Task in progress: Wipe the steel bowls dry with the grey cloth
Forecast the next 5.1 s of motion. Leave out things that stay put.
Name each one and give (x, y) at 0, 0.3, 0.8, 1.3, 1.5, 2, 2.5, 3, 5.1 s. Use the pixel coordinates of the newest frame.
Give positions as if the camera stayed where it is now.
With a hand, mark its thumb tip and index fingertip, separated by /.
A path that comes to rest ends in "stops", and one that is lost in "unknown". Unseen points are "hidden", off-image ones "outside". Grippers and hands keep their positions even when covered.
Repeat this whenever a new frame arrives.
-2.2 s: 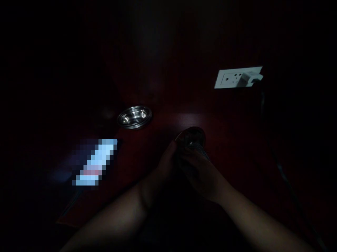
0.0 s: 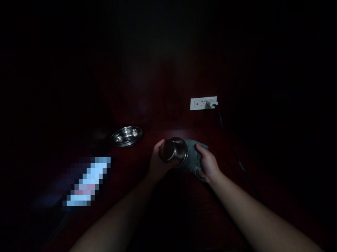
steel bowl: (174, 151) (170, 151) (174, 152) (180, 153) (181, 155) (173, 159) (181, 150) (178, 158) (183, 157)
grey cloth: (193, 157) (190, 157) (189, 160) (195, 158) (196, 159) (190, 167) (193, 159) (193, 165) (197, 156)
left hand: (177, 161)/(164, 141) (177, 161)/(162, 140) (181, 164)/(168, 141) (169, 153)/(172, 147) (170, 154)/(174, 148) (163, 150)/(168, 149) (164, 151)/(173, 147) (175, 160)/(172, 150) (173, 156)/(175, 152)
right hand: (196, 144)/(193, 148) (199, 141)/(188, 148) (187, 149)/(183, 150) (196, 145)/(191, 153) (197, 144)/(191, 152) (189, 150)/(186, 159) (200, 145)/(193, 153) (191, 147)/(185, 151) (194, 143)/(192, 149)

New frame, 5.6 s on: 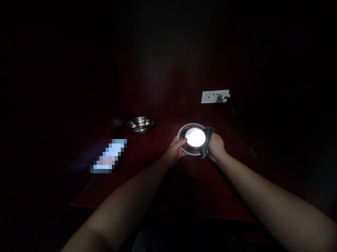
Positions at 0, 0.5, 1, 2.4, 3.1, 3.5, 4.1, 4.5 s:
steel bowl: (193, 139) (191, 142) (194, 136) (191, 142) (191, 140) (190, 146) (193, 138) (192, 139)
left hand: (187, 139)/(187, 135) (187, 138)/(186, 137) (181, 135)/(185, 135) (179, 133)/(185, 136) (182, 134)/(185, 133) (181, 134)/(185, 135) (183, 135)/(186, 135) (183, 136)/(185, 133)
right hand: (206, 129)/(203, 133) (203, 130)/(198, 135) (209, 126)/(203, 131) (202, 128)/(198, 136) (203, 128)/(199, 134) (200, 131)/(197, 138) (208, 126)/(202, 131) (204, 128)/(200, 134)

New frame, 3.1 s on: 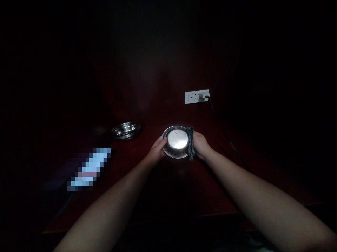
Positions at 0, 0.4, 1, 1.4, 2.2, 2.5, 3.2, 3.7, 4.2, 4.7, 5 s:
steel bowl: (177, 141) (176, 147) (179, 139) (178, 141) (181, 138) (181, 136) (177, 146) (179, 152) (184, 135) (178, 140) (177, 151)
grey cloth: (190, 142) (190, 147) (192, 141) (191, 142) (195, 140) (195, 139) (191, 146) (192, 148) (198, 138) (193, 142) (191, 148)
left hand: (167, 137)/(171, 135) (166, 137)/(171, 137) (168, 138)/(172, 137) (169, 138)/(171, 135) (167, 137)/(170, 138) (170, 139)/(174, 137) (169, 139)/(173, 138) (173, 144)/(175, 145) (172, 141)/(174, 137) (168, 136)/(172, 135) (169, 137)/(174, 142)
right hand: (187, 129)/(185, 135) (184, 131)/(183, 138) (191, 126)/(187, 132) (188, 128)/(185, 135) (193, 125)/(188, 131) (195, 125)/(190, 130) (185, 132)/(185, 139) (183, 134)/(183, 141) (195, 127)/(193, 131) (189, 130)/(187, 136) (183, 134)/(183, 141)

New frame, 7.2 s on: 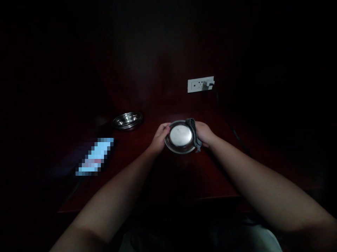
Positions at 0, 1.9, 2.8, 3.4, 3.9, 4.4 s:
steel bowl: (180, 137) (180, 137) (183, 125) (179, 135) (179, 137) (185, 123)
grey cloth: (194, 134) (194, 134) (197, 128) (195, 131) (194, 134) (199, 127)
left hand: (169, 126)/(172, 126) (174, 129)/(175, 129) (176, 129)/(176, 126) (172, 127)/(174, 129) (167, 124)/(174, 128) (164, 124)/(176, 126)
right hand: (188, 119)/(189, 126) (187, 119)/(187, 127) (197, 114)/(192, 120) unknown

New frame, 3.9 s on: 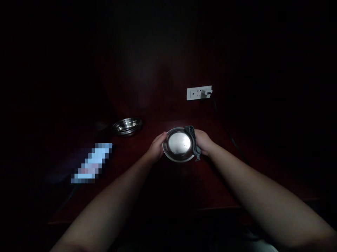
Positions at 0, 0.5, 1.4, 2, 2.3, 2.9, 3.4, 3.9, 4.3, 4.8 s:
steel bowl: (179, 144) (184, 130) (179, 140) (178, 142) (180, 134) (176, 134) (178, 135) stops
grey cloth: (193, 141) (198, 134) (194, 140) (192, 141) (193, 137) (189, 138) (192, 136) (193, 137) (195, 136) (192, 138)
left hand: (166, 131)/(174, 134) (163, 130)/(175, 133) (166, 133)/(172, 135) (164, 131)/(175, 134) (169, 133)/(175, 135) (175, 136)/(171, 131) (177, 137)/(172, 132) (179, 140)/(174, 133) (178, 140)/(172, 133) (177, 138)/(173, 135)
right hand: (187, 127)/(190, 132) (197, 120)/(194, 125) (188, 126)/(188, 131) (189, 124)/(187, 131) (193, 122)/(188, 127) (188, 126)/(183, 129) (191, 124)/(186, 127) (190, 124)/(185, 131) (192, 123)/(188, 129) (189, 124)/(185, 131)

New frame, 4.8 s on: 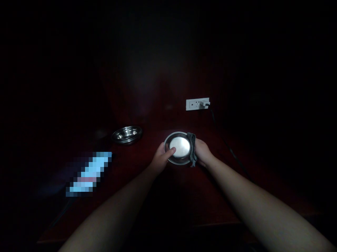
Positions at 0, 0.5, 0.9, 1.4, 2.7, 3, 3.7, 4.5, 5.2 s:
left hand: (177, 149)/(174, 145) (176, 148)/(175, 145) (178, 152)/(175, 146) (174, 148)/(172, 144) (172, 144)/(171, 145) (171, 144)/(171, 145) stops

